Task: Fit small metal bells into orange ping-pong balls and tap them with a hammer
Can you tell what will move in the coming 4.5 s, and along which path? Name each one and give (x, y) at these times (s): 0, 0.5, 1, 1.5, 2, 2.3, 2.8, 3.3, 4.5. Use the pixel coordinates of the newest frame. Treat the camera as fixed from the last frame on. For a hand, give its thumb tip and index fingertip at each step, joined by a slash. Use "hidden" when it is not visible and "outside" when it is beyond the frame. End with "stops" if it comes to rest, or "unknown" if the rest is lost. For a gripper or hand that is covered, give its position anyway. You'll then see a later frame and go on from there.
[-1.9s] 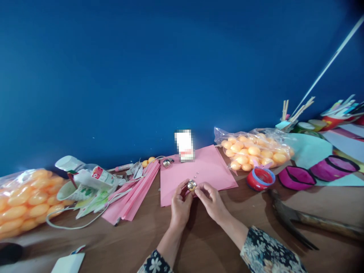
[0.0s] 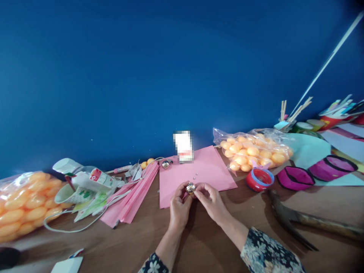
left hand: (193, 195)/(187, 183) (193, 195)/(188, 183) (191, 192)/(189, 183) (187, 190)/(188, 182) (190, 191)/(188, 182) (190, 192)/(189, 182) (189, 193)/(188, 183) (187, 191)/(188, 182) (197, 195)/(190, 184)
right hand: (197, 191)/(196, 192) (198, 191)/(197, 192) (198, 189)/(197, 191) (198, 191)/(195, 182) (196, 194)/(193, 183) (197, 194)/(194, 183) (197, 194)/(194, 183) (197, 196)/(196, 179) (335, 234)/(321, 211)

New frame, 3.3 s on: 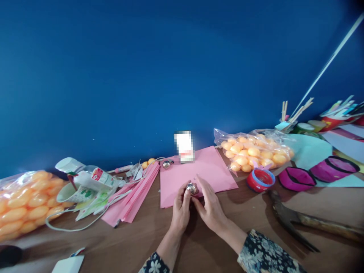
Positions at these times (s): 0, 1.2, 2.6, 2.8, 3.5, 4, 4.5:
orange ball with metal bell: (192, 189) (194, 190) (193, 194) (193, 196) (195, 196) stops
claw hammer with wooden handle: (312, 221) (312, 221) outside outside (257, 261) (256, 256) (256, 257)
left hand: (188, 191)/(189, 182) (198, 195)/(191, 184) (191, 200)/(190, 185) (193, 201)/(190, 185) (194, 202)/(195, 192) (192, 199)/(193, 185) (196, 204)/(196, 191)
right hand: (198, 196)/(197, 179) (337, 235)/(323, 213) outside/(305, 272) outside/(282, 271) (244, 256)/(239, 250) (243, 250)/(240, 244) (240, 250)/(236, 246)

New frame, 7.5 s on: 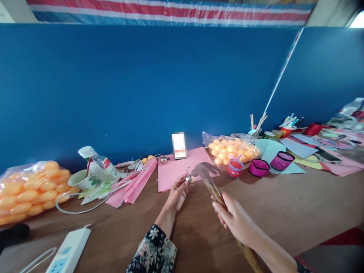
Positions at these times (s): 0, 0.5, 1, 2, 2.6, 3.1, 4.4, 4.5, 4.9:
claw hammer with wooden handle: (223, 207) (221, 208) (223, 208) (223, 208) (224, 208) (223, 210) (230, 211) (239, 212) (281, 215)
right hand: (215, 203)/(216, 207) (214, 205)/(213, 207) (214, 202)/(212, 203) (214, 205)/(212, 205) (214, 204)/(213, 205) (213, 206)/(211, 207) (218, 205)/(218, 213) (226, 206)/(225, 215) (269, 216)/(266, 210)

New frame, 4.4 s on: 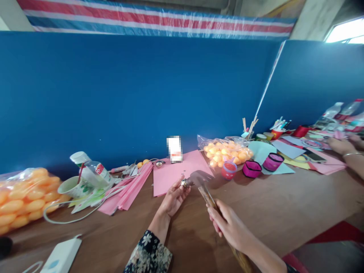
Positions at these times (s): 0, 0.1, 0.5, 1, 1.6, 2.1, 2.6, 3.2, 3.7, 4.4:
orange ball with metal bell: (184, 183) (183, 182) (183, 182) (184, 182) (184, 183) (182, 183) (184, 182) (184, 182) (184, 183) (176, 183)
claw hammer with wooden handle: (218, 213) (224, 214) (263, 214) (278, 212) (272, 207) stops
left hand: (183, 186)/(182, 175) (182, 185)/(181, 175) (182, 184)/(183, 177) (181, 185)/(182, 177) (182, 184)/(183, 178) (180, 185)/(181, 180) (182, 185)/(182, 179) (181, 184)/(183, 180) (181, 184)/(182, 181) (181, 184)/(174, 177)
right hand: (212, 208)/(211, 215) (219, 208)/(219, 217) (260, 216)/(258, 211) (274, 213)/(270, 207) (271, 206)/(268, 197) (196, 181)/(192, 177) (192, 182)/(191, 182) stops

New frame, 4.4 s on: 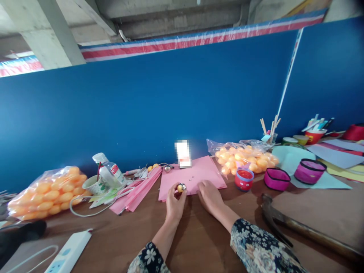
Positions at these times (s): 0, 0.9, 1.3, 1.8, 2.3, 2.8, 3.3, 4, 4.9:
orange ball with metal bell: (181, 188) (189, 190) (189, 191) (185, 189) (184, 188) (185, 189) stops
left hand: (186, 190)/(180, 183) (191, 194)/(188, 185) (192, 195)/(189, 185) (189, 190)/(186, 184) (186, 190)/(184, 183) (187, 190)/(185, 185) (188, 191)/(185, 184) stops
right hand: (200, 190)/(199, 189) (199, 190)/(198, 190) (200, 190)/(199, 190) (200, 188)/(198, 188) (192, 179)/(191, 180) (195, 181)/(194, 185) (207, 183)/(203, 184) stops

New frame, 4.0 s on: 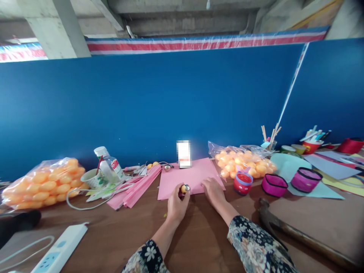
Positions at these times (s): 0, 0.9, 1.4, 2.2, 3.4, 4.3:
right hand: (204, 184)/(202, 187) (203, 184)/(202, 186) (203, 184)/(202, 186) (205, 183)/(202, 184) (193, 192)/(190, 192) (195, 188)/(193, 188)

